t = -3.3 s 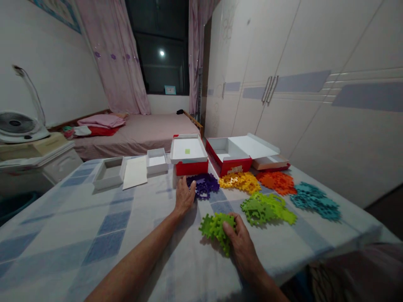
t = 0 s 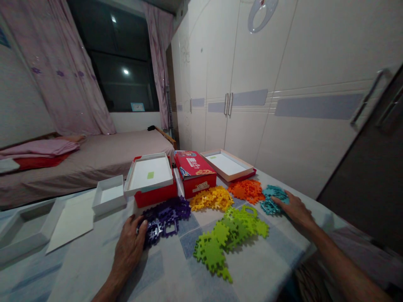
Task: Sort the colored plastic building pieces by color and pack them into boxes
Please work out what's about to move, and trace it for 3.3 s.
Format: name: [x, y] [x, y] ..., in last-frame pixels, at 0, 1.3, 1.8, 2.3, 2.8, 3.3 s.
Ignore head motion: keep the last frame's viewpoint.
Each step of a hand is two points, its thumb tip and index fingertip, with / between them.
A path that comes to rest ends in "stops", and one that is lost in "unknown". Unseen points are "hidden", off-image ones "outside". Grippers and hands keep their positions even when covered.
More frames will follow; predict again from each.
bunch of teal building pieces: [275, 196] [271, 178] [229, 167] stops
right hand: [273, 196]/[283, 191] [277, 170]/[281, 173] [240, 155]/[242, 157] unknown

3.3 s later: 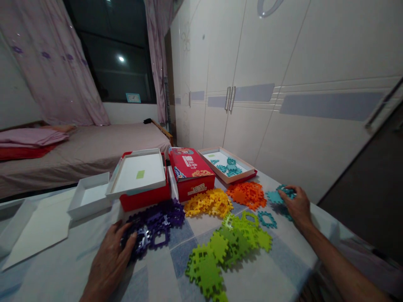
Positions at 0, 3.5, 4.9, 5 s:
left hand: [134, 234]/[132, 225] [180, 267]/[187, 245] [174, 249]/[182, 243] [174, 252]/[182, 245]
right hand: [280, 189]/[285, 189] [202, 189]/[204, 172] [246, 173]/[248, 180] [240, 182]/[245, 184]

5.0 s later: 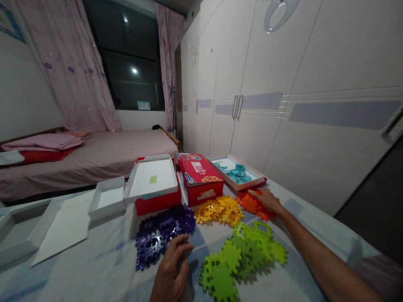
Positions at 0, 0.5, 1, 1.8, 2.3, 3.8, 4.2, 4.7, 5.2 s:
bunch of orange building pieces: [253, 203] [253, 205] [253, 203] [254, 203] [253, 202] [224, 159] [191, 178] stops
left hand: [187, 259]/[195, 252] [195, 196]/[192, 187] [195, 182]/[192, 177] [193, 182]/[194, 172] [222, 165]/[224, 147] [181, 242]/[193, 230] stops
right hand: [250, 190]/[254, 192] [252, 196]/[256, 195] [252, 197]/[257, 195] [253, 197]/[257, 195] [253, 197]/[257, 196] [223, 151]/[226, 154] [226, 165]/[225, 168] [233, 201]/[233, 198] [235, 199]/[236, 196]

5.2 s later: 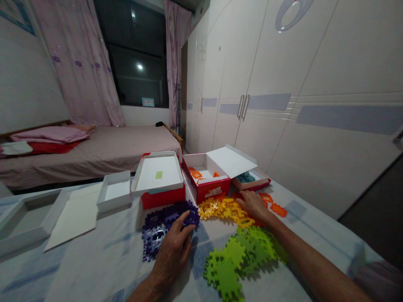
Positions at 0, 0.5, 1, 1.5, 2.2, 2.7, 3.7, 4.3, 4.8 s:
orange building piece: hidden hidden hidden hidden [221, 194] [222, 182] hidden hidden hidden

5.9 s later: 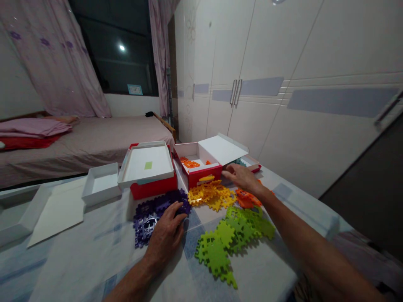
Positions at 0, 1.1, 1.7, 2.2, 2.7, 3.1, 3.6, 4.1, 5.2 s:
small bunch of orange building pieces: [247, 198] [249, 169] hidden hidden hidden hidden hidden hidden hidden
orange building piece: hidden hidden [248, 186] [248, 186] [249, 186] [250, 185] [250, 186] [231, 150] hidden
orange frame building piece: hidden [240, 185] [240, 185] [240, 185] [240, 185] [240, 185] [240, 185] [240, 185] [253, 178]
right hand: [222, 172]/[224, 173] [247, 167]/[243, 167] [238, 172]/[237, 169] [244, 195]/[247, 180] unknown

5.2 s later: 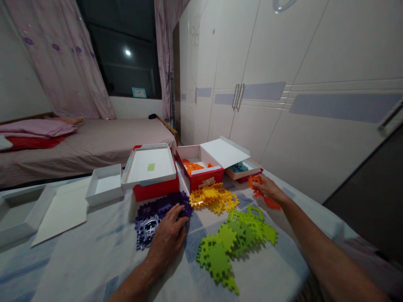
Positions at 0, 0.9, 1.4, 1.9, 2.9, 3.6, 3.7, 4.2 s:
solid orange building piece: [271, 202] [277, 204] [204, 157] hidden hidden hidden hidden hidden
right hand: [252, 185]/[250, 184] [268, 196]/[273, 199] [222, 146]/[228, 143] [234, 140]/[235, 144] [191, 166]/[191, 159] [181, 175]/[184, 164] [180, 175]/[184, 164] [237, 169]/[239, 167]

